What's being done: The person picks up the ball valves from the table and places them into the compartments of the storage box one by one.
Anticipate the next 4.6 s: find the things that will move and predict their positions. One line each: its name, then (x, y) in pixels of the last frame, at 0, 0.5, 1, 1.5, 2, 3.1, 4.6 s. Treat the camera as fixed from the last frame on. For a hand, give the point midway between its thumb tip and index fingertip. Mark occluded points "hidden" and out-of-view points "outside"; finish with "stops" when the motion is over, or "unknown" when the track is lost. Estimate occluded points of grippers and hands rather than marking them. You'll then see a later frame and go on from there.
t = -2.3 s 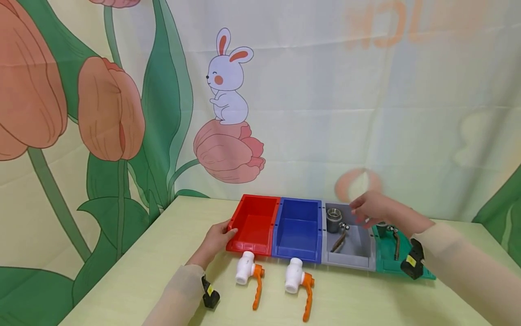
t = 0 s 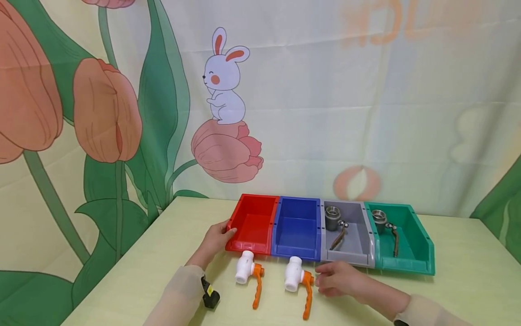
white ball valve with orange handle: (298, 276) (298, 276) (297, 276) (295, 277) (294, 277) (295, 280) (297, 256)
right hand: (304, 266) (296, 268) (295, 270) (292, 269) (289, 268) (289, 271) (292, 249)

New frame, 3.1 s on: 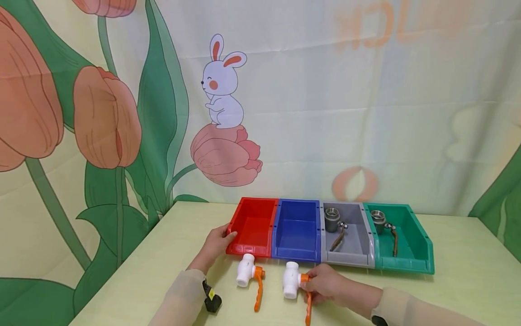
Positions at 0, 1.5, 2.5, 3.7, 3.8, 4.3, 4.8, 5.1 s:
white ball valve with orange handle: (296, 282) (297, 258) (297, 221) (299, 191) (298, 190) (292, 190) (292, 197) (292, 203)
right hand: (290, 273) (293, 251) (293, 216) (293, 190) (292, 190) (286, 190) (286, 197) (287, 202)

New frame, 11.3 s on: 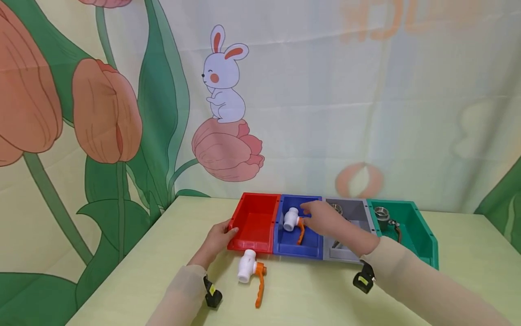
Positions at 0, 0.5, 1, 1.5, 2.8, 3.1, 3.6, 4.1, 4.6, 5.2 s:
white ball valve with orange handle: (251, 268) (251, 268) (251, 268) (251, 268) (248, 267) (248, 268) (249, 267) (248, 268) (248, 265) (250, 255)
right hand: (291, 209) (279, 237) (267, 252) (257, 258) (255, 260) (251, 260) (251, 261) (249, 262) (249, 259) (251, 248)

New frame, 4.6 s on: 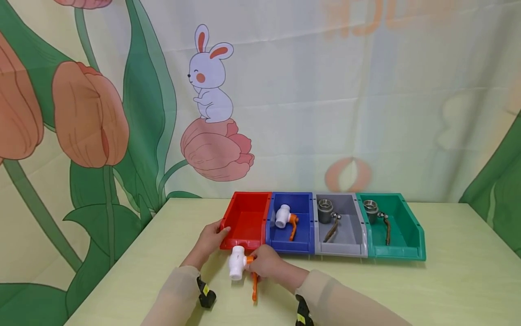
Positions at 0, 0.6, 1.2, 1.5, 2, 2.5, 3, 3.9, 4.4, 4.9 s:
white ball valve with orange handle: (242, 264) (243, 253) (242, 238) (244, 224) (246, 199) (244, 185) (245, 188) (247, 202) (245, 209) (244, 213)
right hand: (242, 258) (243, 247) (244, 231) (244, 219) (247, 197) (244, 186) (245, 189) (249, 201) (245, 206) (241, 208)

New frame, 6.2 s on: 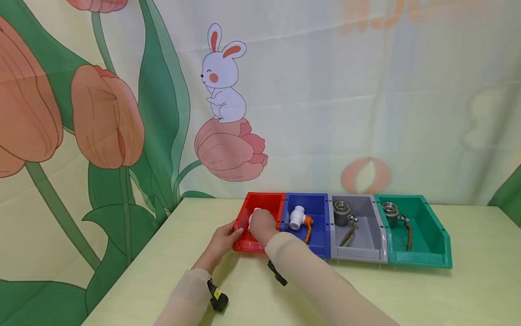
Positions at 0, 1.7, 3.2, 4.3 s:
right hand: (249, 219) (249, 216) (280, 202) (320, 240)

